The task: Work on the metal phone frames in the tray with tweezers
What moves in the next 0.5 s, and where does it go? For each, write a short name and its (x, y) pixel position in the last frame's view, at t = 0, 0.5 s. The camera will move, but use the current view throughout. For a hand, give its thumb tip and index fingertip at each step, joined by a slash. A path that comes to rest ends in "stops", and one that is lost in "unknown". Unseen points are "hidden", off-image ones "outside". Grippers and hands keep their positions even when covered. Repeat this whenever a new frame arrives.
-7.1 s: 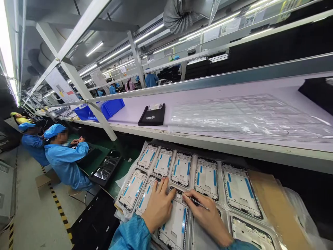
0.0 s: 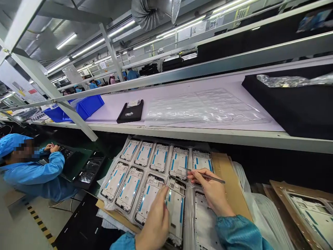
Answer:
metal tweezers: (207, 176) (198, 189)
left hand: (163, 208)/(166, 188) (170, 195)/(171, 180)
right hand: (193, 171)/(192, 175) (183, 183)/(183, 189)

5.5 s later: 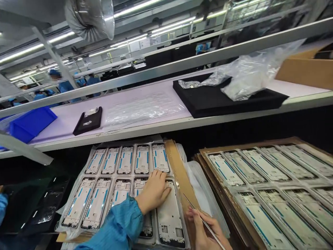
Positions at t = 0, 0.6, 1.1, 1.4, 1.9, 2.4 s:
metal tweezers: (204, 222) (215, 220) (218, 221) (195, 205) (191, 216) (189, 221)
metal phone frame: (170, 217) (163, 209) (165, 227) (166, 236) stops
left hand: (170, 190)/(169, 179) (164, 196)/(164, 189) unknown
right hand: (193, 212)/(195, 214) (199, 209)/(202, 210) (203, 212)/(208, 216) (181, 199)/(181, 202) (175, 211)/(175, 216) (175, 214)/(174, 218)

